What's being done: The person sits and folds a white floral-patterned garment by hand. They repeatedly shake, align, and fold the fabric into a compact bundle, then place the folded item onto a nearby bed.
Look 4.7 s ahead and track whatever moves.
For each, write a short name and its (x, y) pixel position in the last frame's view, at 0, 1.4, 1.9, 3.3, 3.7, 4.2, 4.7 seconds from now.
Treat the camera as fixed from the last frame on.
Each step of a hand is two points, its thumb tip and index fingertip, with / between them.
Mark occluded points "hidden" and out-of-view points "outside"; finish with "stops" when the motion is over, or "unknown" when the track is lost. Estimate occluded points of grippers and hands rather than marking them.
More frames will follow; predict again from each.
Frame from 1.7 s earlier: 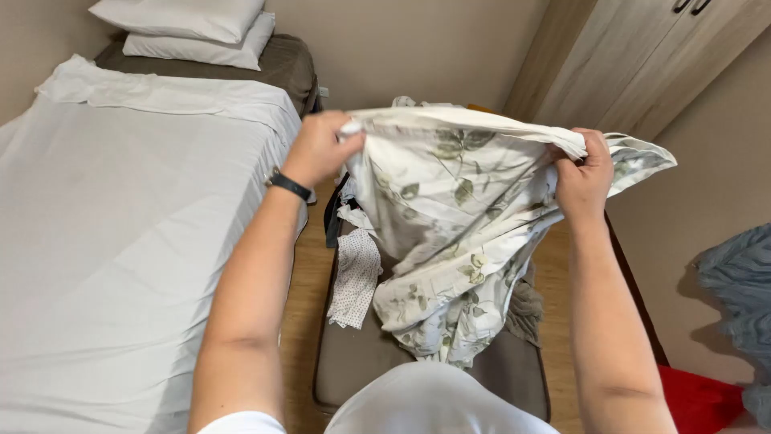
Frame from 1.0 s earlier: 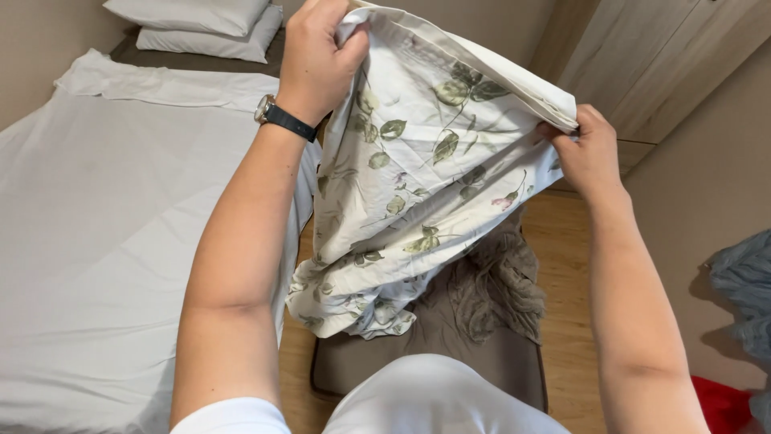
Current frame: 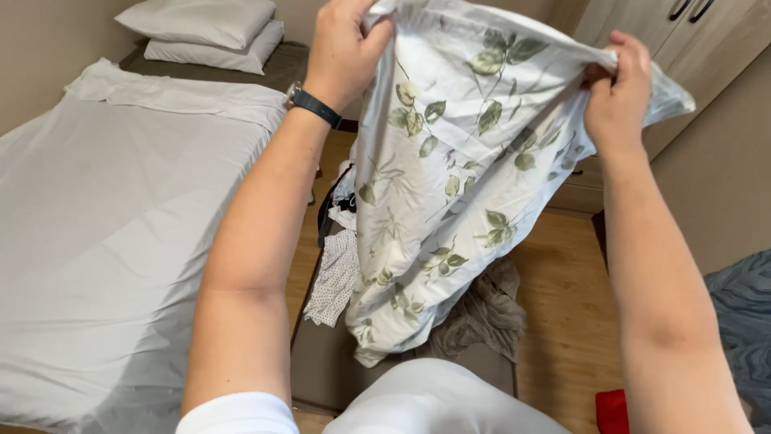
white floral-patterned garment: (448, 169) (423, 254) (421, 257) (420, 264) (419, 269) (416, 276) (404, 261)
left hand: (379, 19)/(399, 2) (415, 199)/(419, 190) (430, 189)/(436, 187) (414, 206)/(422, 196) (413, 222)/(415, 213) (410, 240)/(414, 227) (374, 237)/(383, 228)
right hand: (602, 71)/(595, 64) (477, 133)/(480, 150) (413, 210)/(441, 137) (491, 189)/(486, 180) (477, 180)/(470, 174) (474, 180)/(469, 176) (483, 180)/(484, 167)

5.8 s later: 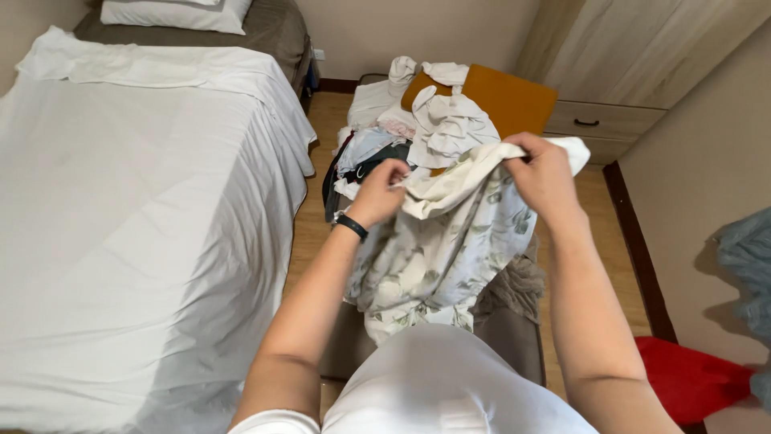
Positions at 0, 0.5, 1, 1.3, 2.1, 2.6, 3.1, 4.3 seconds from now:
white floral-patterned garment: (440, 239) (436, 257) (434, 245) (435, 242) (435, 226) (427, 224) (425, 220) (407, 212)
left hand: (404, 190)/(408, 170) (456, 190)/(465, 181) (425, 173)/(434, 164) (421, 173)/(423, 154) (441, 116)/(449, 114) (432, 111)/(441, 109) (418, 106)/(427, 104) (374, 71)/(388, 71)
right hand: (506, 158)/(499, 145) (479, 193)/(479, 183) (466, 190)/(476, 162) (467, 169)/(470, 163) (471, 195)/(474, 191) (444, 202)/(452, 182) (440, 189)/(456, 175) (424, 203)/(424, 191)

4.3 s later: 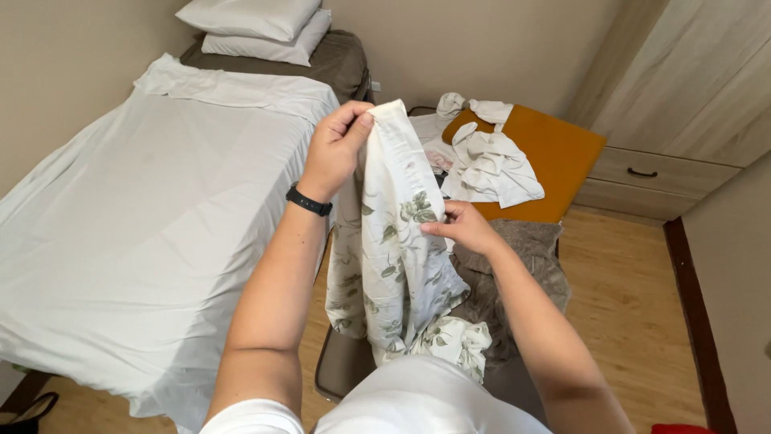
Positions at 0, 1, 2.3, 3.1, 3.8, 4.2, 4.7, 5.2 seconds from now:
white floral-patterned garment: (398, 241) (401, 244) (414, 274) (422, 279) (391, 250) (384, 251) (413, 263) (421, 270)
left hand: (368, 113)/(381, 113) (354, 127)/(351, 118) (405, 142)/(414, 141) (424, 181)/(432, 181) (308, 118)/(321, 131) (297, 109)/(307, 118) (410, 160)/(406, 146) (439, 202)/(443, 201)
right hand: (422, 234)/(422, 223) (452, 204)/(454, 213) (466, 210)/(465, 202) (457, 239)/(458, 227) (443, 269)/(439, 253) (434, 290)/(429, 285) (442, 220)/(445, 213) (436, 239)/(442, 230)

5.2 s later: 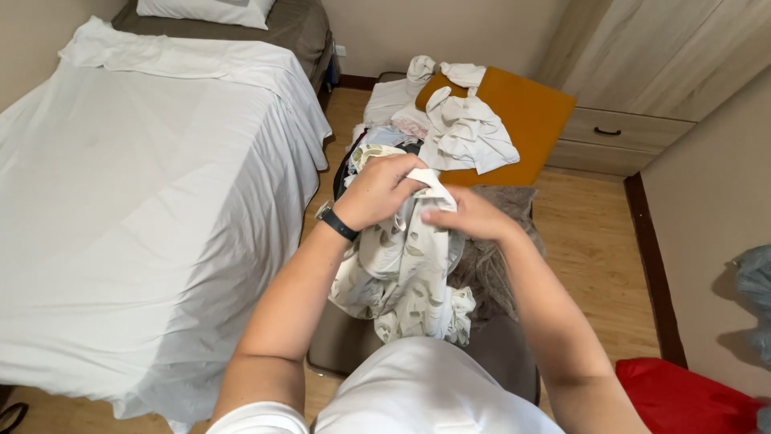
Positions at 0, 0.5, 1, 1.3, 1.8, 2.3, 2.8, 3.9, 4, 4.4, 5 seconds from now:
white floral-patterned garment: (407, 251) (399, 224) (394, 228) (407, 236) (437, 244) (423, 263) (422, 273) (432, 261) (434, 253) (428, 263) (414, 256)
left hand: (424, 180)/(428, 179) (361, 121)/(364, 114) (349, 128)/(352, 121) (345, 146)/(348, 137) (401, 224)/(397, 164) (367, 210)/(374, 198) (368, 211)/(377, 195) (385, 181)/(391, 177) (383, 165)/(384, 165) (434, 174)/(441, 166) (443, 166)/(442, 153)
right hand: (421, 219)/(427, 208) (458, 215)/(461, 204) (476, 210)/(470, 195) (511, 196)/(502, 177) (535, 159)/(536, 140) (496, 211)/(491, 195) (485, 207)/(481, 198) (535, 151)/(522, 143) (556, 149)/(544, 140) (504, 182)/(491, 172) (462, 174)/(460, 158)

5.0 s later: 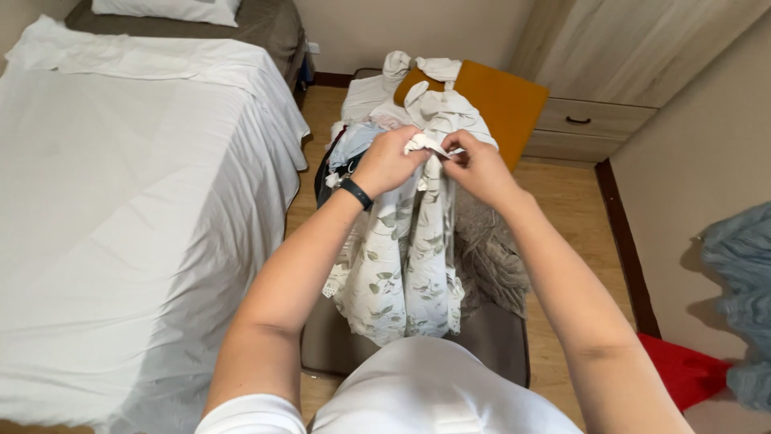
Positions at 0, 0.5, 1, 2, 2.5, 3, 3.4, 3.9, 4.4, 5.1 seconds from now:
white floral-patterned garment: (404, 247) (392, 239) (391, 234) (389, 232) (397, 215) (394, 226) (395, 223) (404, 224) (412, 245) (407, 246)
left hand: (428, 156)/(427, 144) (406, 138)/(405, 128) (366, 123)/(359, 112) (391, 130)/(394, 123) (367, 93)/(369, 87) (389, 91)/(393, 85) (353, 111)/(345, 99) (371, 133)/(350, 104) (407, 172)/(417, 163) (383, 173)/(394, 171)
right hand: (447, 164)/(445, 148) (435, 185)/(435, 178) (456, 167)/(449, 165) (427, 197)/(431, 186) (463, 170)/(443, 167) (397, 169)/(409, 166) (409, 184)/(409, 182) (438, 152)/(435, 152) (422, 175)/(416, 174) (421, 169)/(415, 158)

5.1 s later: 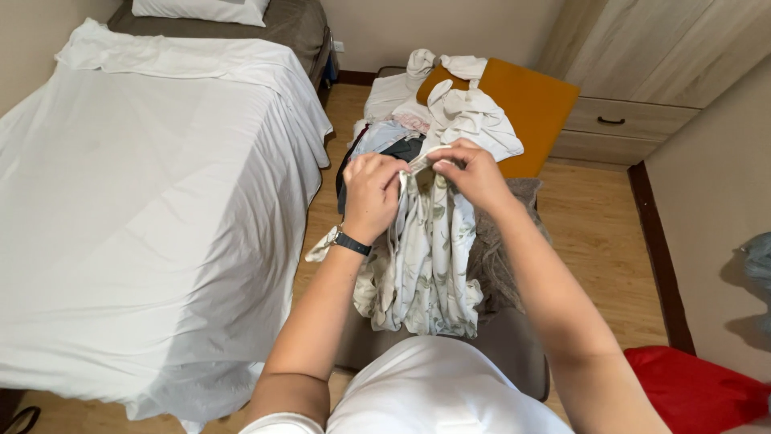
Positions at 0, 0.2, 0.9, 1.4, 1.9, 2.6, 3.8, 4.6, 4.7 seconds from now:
white floral-patterned garment: (422, 247) (420, 255) (412, 232) (415, 206) (412, 192) (410, 191) (388, 206) (403, 202) (403, 206)
left hand: (398, 173)/(409, 171) (412, 181)/(420, 182) (385, 131)/(398, 131) (400, 61)/(411, 73) (396, 46)/(413, 53) (376, 38)/(395, 39) (385, 57)/(404, 63) (334, 69)/(342, 71) (322, 95)/(327, 93)
right hand: (437, 169)/(431, 158) (421, 179)/(415, 176) (435, 203)/(430, 199) (463, 183)/(441, 182) (479, 180)/(461, 166) (452, 203)/(438, 198) (378, 187)/(388, 193) (438, 181)/(434, 185) (447, 169)/(445, 178)

